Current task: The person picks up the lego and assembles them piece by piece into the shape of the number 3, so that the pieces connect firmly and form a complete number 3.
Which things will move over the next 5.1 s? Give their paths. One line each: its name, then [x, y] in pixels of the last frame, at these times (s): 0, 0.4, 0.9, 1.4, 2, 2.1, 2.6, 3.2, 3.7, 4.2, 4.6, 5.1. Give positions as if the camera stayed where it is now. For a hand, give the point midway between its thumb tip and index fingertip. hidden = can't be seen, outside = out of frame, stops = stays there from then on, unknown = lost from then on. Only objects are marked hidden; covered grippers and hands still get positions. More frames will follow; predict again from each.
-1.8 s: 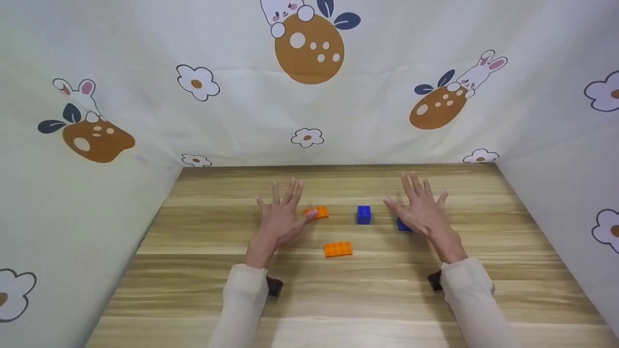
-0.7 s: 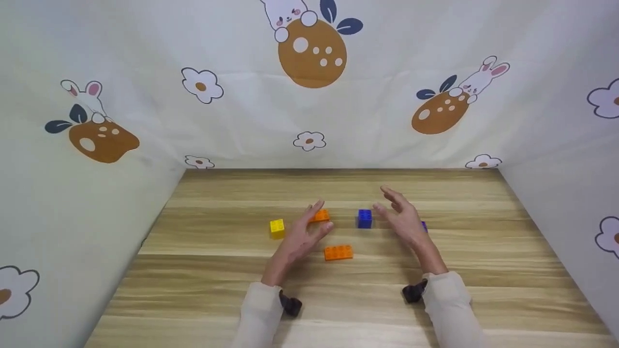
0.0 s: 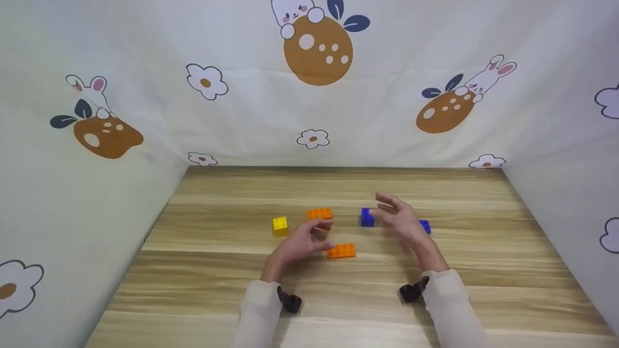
small square blue lego brick: [368, 217] [368, 217] [368, 217] [368, 217] [365, 217] [364, 217] [362, 219] [355, 225] [351, 232] [350, 238] [350, 242] [350, 244]
left hand: [330, 235] [330, 242] [332, 251] stops
right hand: [371, 205] [369, 210] [367, 215] [364, 217] [361, 217] [361, 217] [359, 218] [351, 226] [347, 232] [346, 239] [346, 243] [346, 246]

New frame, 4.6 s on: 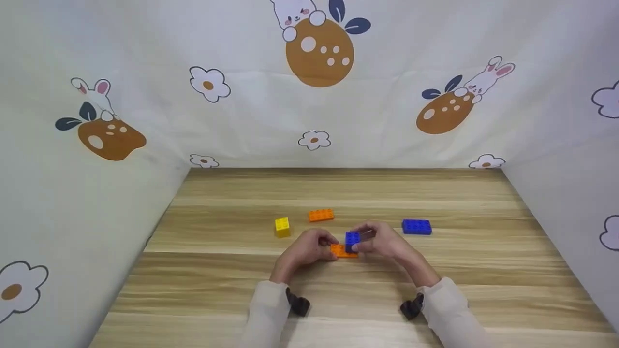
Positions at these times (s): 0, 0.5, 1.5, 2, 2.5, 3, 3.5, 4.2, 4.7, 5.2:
right hand: [348, 243] [348, 246] [350, 251] [348, 250] [364, 229] [388, 217] [406, 211] [420, 213] [421, 222] [419, 226]

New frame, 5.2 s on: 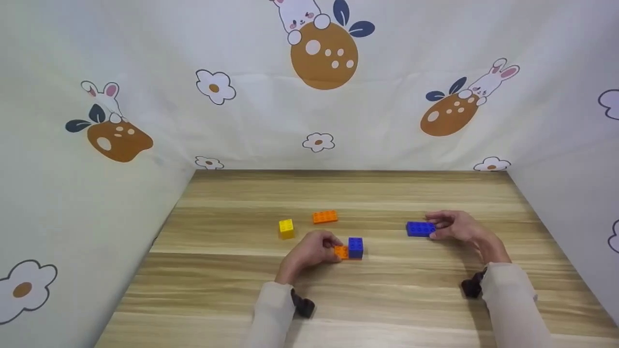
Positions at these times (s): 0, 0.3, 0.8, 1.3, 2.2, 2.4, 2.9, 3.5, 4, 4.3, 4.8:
long blue lego brick: [421, 229] [421, 228] [419, 224] [414, 218] [389, 212] [383, 213] [366, 219] [352, 230] [350, 236] stops
right hand: [423, 228] [423, 229] [421, 226] [416, 221] [394, 217] [388, 219] [371, 223] [357, 234] [354, 239] stops

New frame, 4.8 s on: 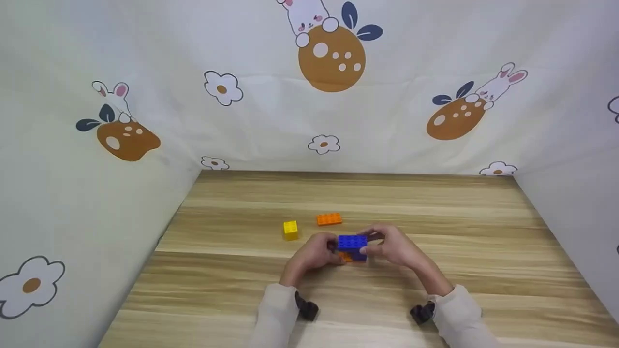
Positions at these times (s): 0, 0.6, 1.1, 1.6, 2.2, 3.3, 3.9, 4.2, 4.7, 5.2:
left hand: [339, 260] [339, 260] [339, 260] [339, 260] [340, 260] [295, 223] [289, 229] [288, 231] [288, 233] [292, 227]

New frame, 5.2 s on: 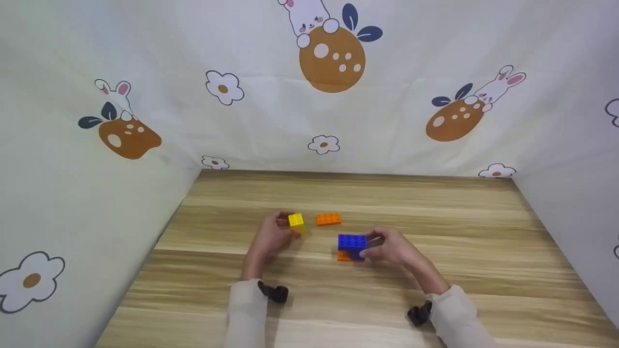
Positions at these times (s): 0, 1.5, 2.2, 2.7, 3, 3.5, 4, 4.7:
square yellow lego brick: [296, 223] [334, 214] [349, 223] [355, 226] [357, 229] [360, 233] stops
left hand: [292, 227] [327, 217] [342, 222] [349, 227] [351, 229] [355, 233] stops

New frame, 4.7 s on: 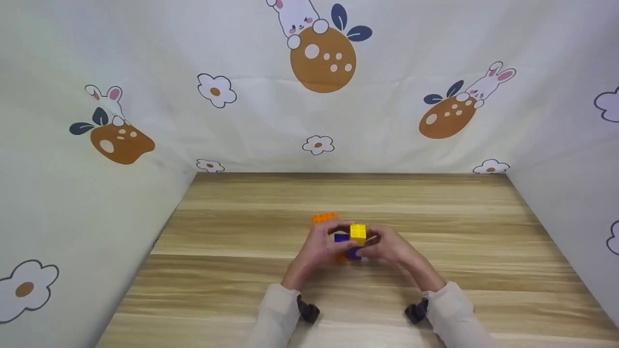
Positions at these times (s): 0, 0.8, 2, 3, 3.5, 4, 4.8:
left hand: [353, 235] [351, 235] [338, 225] [315, 219] [312, 217] [317, 217] [319, 222]

